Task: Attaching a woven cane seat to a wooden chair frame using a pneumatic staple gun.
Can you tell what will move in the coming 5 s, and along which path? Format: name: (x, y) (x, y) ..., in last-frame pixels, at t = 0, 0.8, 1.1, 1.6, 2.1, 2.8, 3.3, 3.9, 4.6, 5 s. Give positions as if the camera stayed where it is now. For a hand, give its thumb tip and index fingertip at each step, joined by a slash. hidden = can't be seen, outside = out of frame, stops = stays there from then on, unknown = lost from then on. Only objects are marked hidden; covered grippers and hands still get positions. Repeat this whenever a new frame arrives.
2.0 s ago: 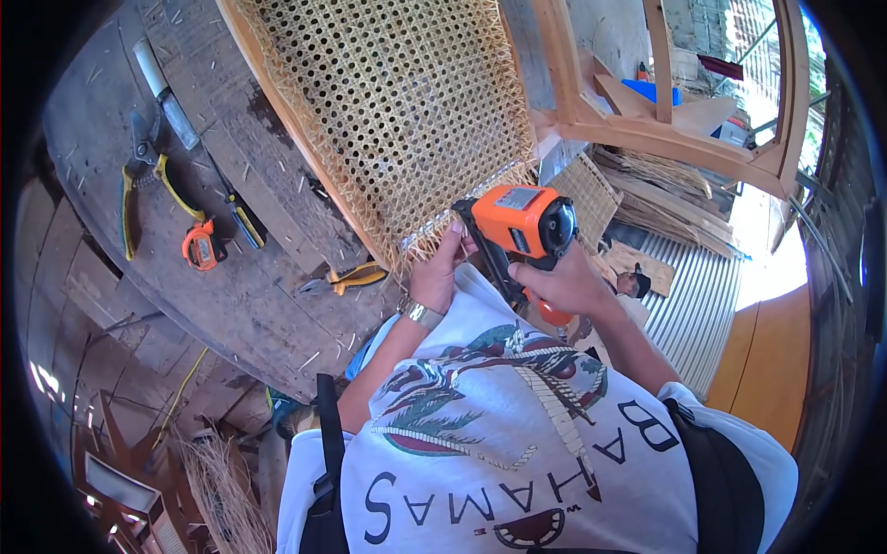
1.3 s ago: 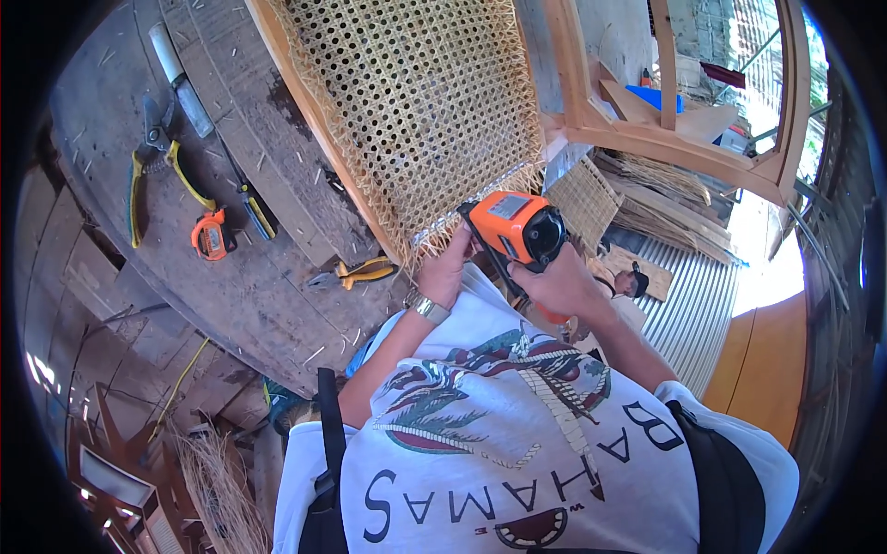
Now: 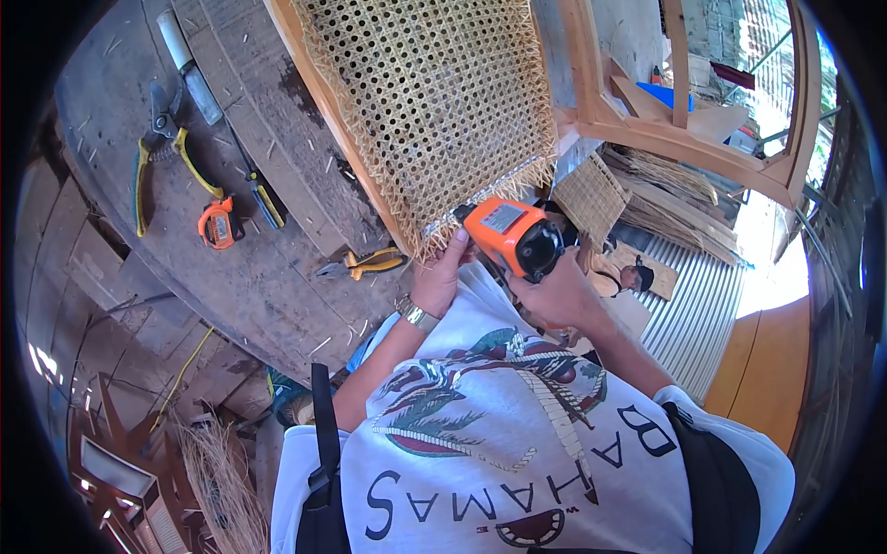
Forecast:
orange and black pneumatic staple gun: (510, 242) (498, 251) (495, 252) (540, 262) (527, 269) (549, 259) (535, 229) (548, 225) (553, 237) (540, 232)
left hand: (460, 232)/(469, 231) (444, 237)/(451, 239) (444, 239)/(451, 242) (417, 277)/(416, 268) (497, 243)/(498, 204) (547, 212)/(548, 166) (477, 299)/(465, 279) (480, 131)/(458, 73) (444, 131)/(445, 80) (432, 217)/(419, 191)
right hand: (514, 276)/(511, 260) (502, 286)/(496, 272) (495, 288)/(494, 273) (531, 293)/(531, 272) (524, 294)/(524, 283) (548, 283)/(546, 273) (540, 254)/(539, 229) (547, 250)/(544, 237) (550, 262)/(547, 253) (541, 257)/(539, 245)

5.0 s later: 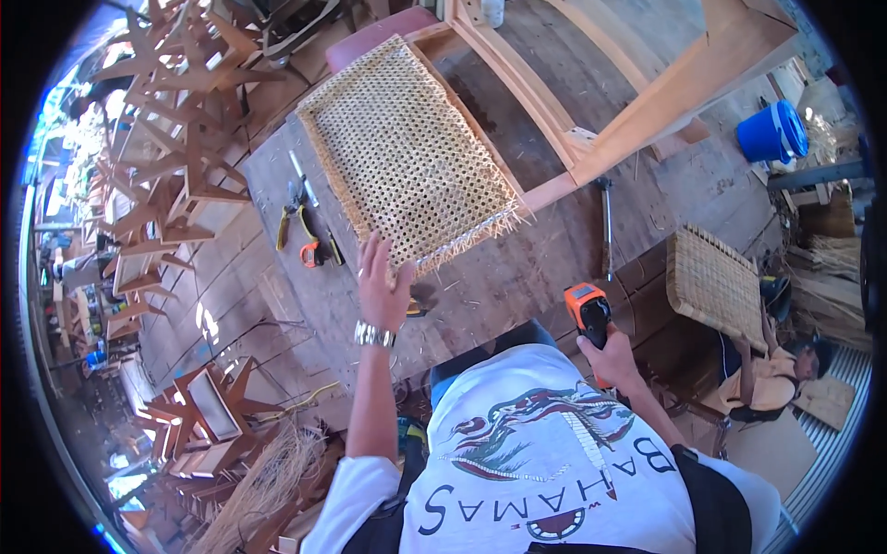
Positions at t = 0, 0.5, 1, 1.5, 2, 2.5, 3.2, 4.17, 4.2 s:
orange and black pneumatic staple gun: (588, 313) (583, 316) (582, 259) (564, 221) (558, 231) (548, 217) (606, 278) (617, 349) (617, 349)
left hand: (406, 264)/(387, 242) (414, 316)/(398, 296) (500, 263)/(514, 260) (523, 262)/(528, 251) (525, 259)/(533, 247) (523, 260)/(533, 246) (524, 298)/(532, 282) (438, 234)/(393, 216) (438, 251)/(394, 232)
right hand: (583, 341)/(592, 330) (575, 343)/(583, 337) (576, 289)/(581, 280) (562, 250)/(568, 238) (558, 260)/(570, 258) (559, 240)/(572, 239) (592, 305)/(600, 297) (606, 369)/(611, 364) (606, 368)/(611, 365)

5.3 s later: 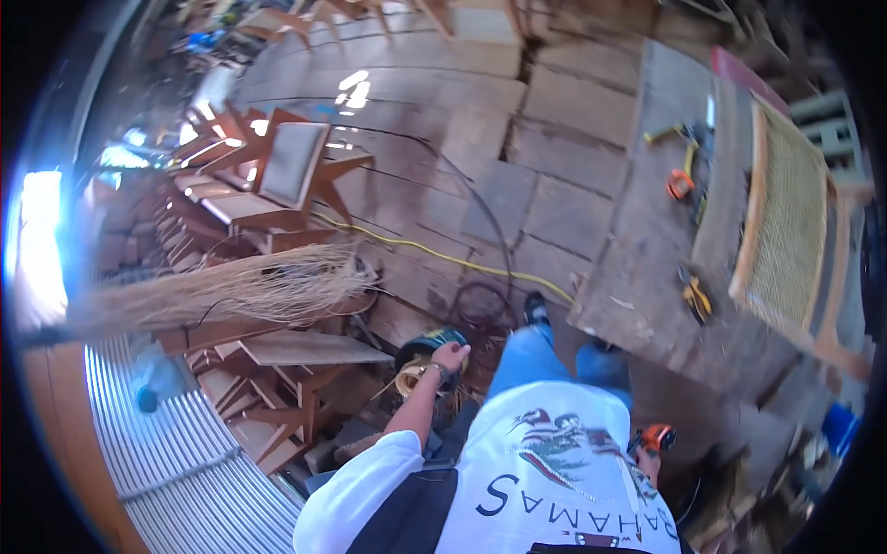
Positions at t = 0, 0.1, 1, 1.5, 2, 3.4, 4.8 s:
orange and black pneumatic staple gun: (653, 440) (661, 442) (633, 431) (530, 424) (496, 356) (521, 217) (750, 231)
left hand: (470, 346)/(459, 347) (465, 347)/(456, 349) (435, 351)/(430, 354) (420, 160)/(418, 165) (509, 81)/(508, 84) (728, 184)/(738, 196) (744, 193)/(722, 202)
right hand: (637, 447)/(640, 447) (655, 442)/(658, 441) (613, 443)/(612, 447) (502, 423)/(503, 425) (477, 346)/(479, 350) (510, 190)/(506, 192) (746, 202)/(745, 224)

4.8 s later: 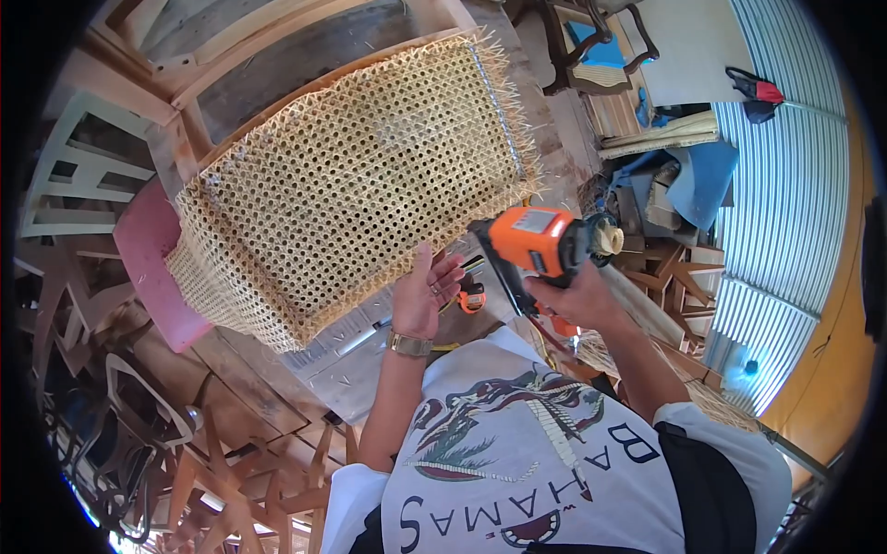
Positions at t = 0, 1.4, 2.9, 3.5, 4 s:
orange and black pneumatic staple gun: (535, 252) (487, 244) (519, 221) (530, 230) (558, 205)
left hand: (421, 246)/(446, 255) (436, 247)/(460, 252) (475, 236)/(485, 239) (484, 238)/(492, 234) (494, 212)/(510, 219)
right hand: (527, 284)/(525, 256) (490, 277)/(483, 255) (522, 261)/(518, 247) (525, 269)/(527, 248) (556, 241)/(556, 224)

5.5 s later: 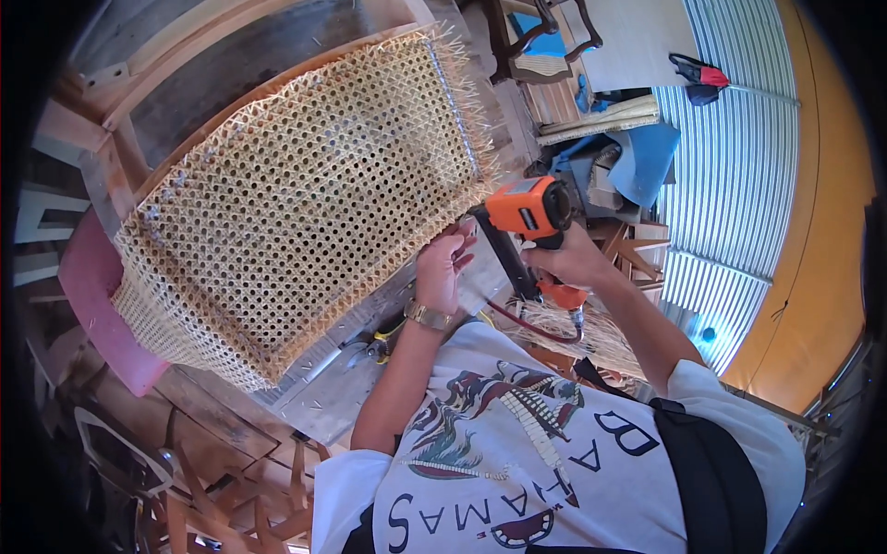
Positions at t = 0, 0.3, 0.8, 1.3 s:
orange and black pneumatic staple gun: (527, 222) (527, 202) (526, 200) (524, 193)
left hand: (456, 237)/(460, 227) (464, 226)/(471, 221) (467, 221)/(479, 222) (470, 220)/(479, 217)
right hand: (527, 259)/(523, 241) (530, 234)/(527, 221) (528, 232)/(523, 218) (527, 225)/(525, 213)

